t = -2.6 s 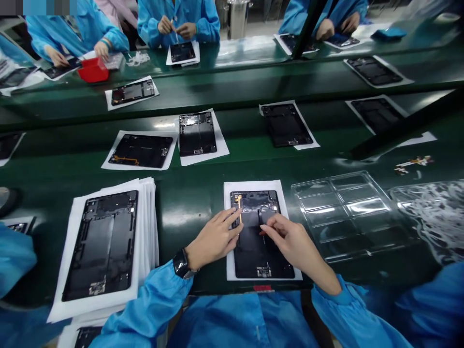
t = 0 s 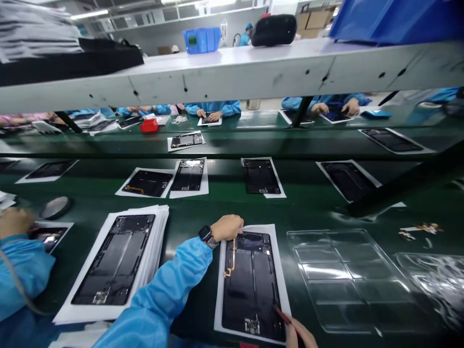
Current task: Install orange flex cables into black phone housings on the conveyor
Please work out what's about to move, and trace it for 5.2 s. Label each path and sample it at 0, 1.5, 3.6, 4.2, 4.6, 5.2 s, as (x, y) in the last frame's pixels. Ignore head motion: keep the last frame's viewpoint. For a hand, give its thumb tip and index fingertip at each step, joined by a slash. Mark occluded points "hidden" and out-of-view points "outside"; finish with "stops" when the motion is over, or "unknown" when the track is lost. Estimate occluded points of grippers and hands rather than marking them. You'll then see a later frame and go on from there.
black housing on white sheet: (252, 282) (177, 175) stops
black housing on white sheet: (260, 176) (218, 220) (254, 272) stops
orange flex cable: (233, 255) (171, 170) stops
orange flex cable: hidden hidden (341, 278) (259, 251) (234, 238) (237, 238)
left hand: (242, 232)/(241, 228) (223, 256)/(224, 253) (263, 238)/(263, 242) (259, 273)/(261, 250) (226, 251)/(230, 250) (233, 254)/(239, 251)

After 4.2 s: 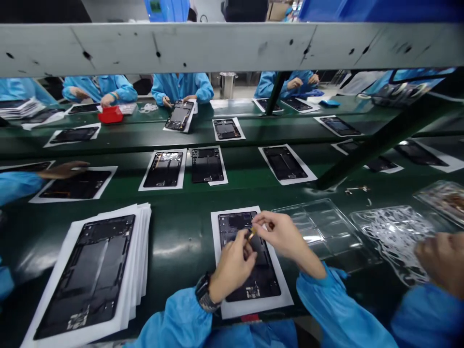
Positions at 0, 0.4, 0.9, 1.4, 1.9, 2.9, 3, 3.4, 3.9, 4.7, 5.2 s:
orange flex cable: (251, 234) (224, 226) (225, 225) (225, 229) (227, 226) (229, 222) (229, 222) (224, 230) stops
left hand: (252, 254)/(252, 233) (218, 240)/(222, 239) (226, 242)/(231, 238) (225, 245)/(231, 240) (228, 249)/(232, 244) (226, 255)/(233, 246) (226, 255)/(233, 246) (223, 258)/(228, 235) (223, 264)/(225, 235) stops
right hand: (255, 225)/(253, 226) (226, 217)/(225, 221) (224, 219)/(226, 212) (223, 220)/(229, 211) (224, 220)/(230, 210) (240, 229)/(235, 231) (241, 232)/(237, 234) (236, 250)/(233, 254) (229, 251)/(229, 253) stops

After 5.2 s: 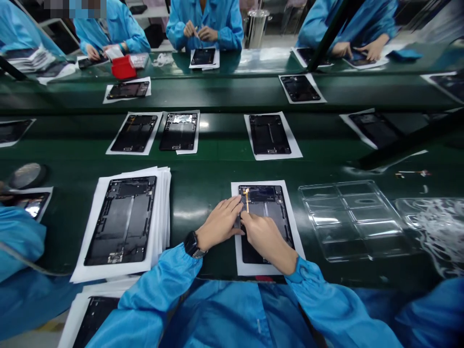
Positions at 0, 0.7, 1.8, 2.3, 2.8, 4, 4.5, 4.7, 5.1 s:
black housing on white sheet: (266, 224) (251, 205) (162, 126) (155, 125) (198, 114) stops
black housing on white sheet: (269, 133) (269, 133) (269, 133) (269, 133) (245, 188) (267, 233) (265, 236) (271, 225) (271, 225)
orange flex cable: (247, 201) (239, 188) hidden hidden (182, 107) stops
thin red pry tool: hidden (294, 243) hidden hidden (297, 253) hidden hidden hidden hidden
left hand: (242, 232)/(246, 207) (234, 169)/(238, 167) (165, 149)/(168, 148) (156, 147)/(161, 147) (249, 226)/(249, 226) (247, 186)/(248, 191) (244, 185)/(246, 188) (252, 178)/(254, 182) (251, 177)/(253, 179)
right hand: (248, 221)/(244, 221) (296, 248)/(298, 240) unknown

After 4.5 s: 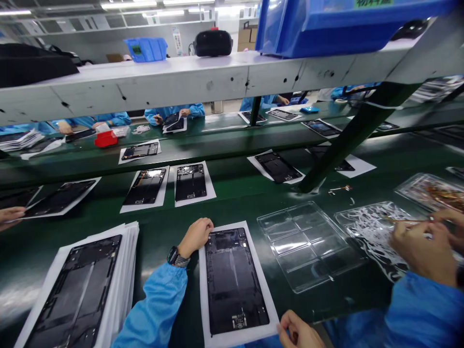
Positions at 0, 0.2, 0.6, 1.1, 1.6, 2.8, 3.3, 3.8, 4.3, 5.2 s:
black housing on white sheet: (234, 278) (239, 264) stops
orange flex cable: hidden hidden (295, 227) (276, 225) hidden (220, 233) (220, 238) stops
left hand: (210, 227)/(213, 230) (216, 219)/(219, 222) (216, 217)/(217, 219) (216, 217)/(217, 219) (226, 222)/(226, 217) (218, 251)/(223, 252) (217, 253)/(222, 251) (220, 255)/(225, 254) (221, 255)/(225, 253) (214, 265)/(225, 258)

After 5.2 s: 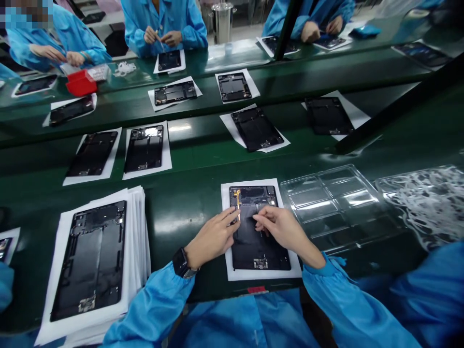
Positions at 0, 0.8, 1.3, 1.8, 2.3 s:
thin red pry tool: (257, 228) (235, 220) (234, 224) (233, 225) hidden
left hand: (230, 232)/(241, 225) (234, 237)/(235, 210) stops
right hand: (253, 216)/(257, 223) (239, 224)/(240, 226) (239, 227)/(240, 230) (237, 226)/(235, 227) (236, 226)/(235, 230)

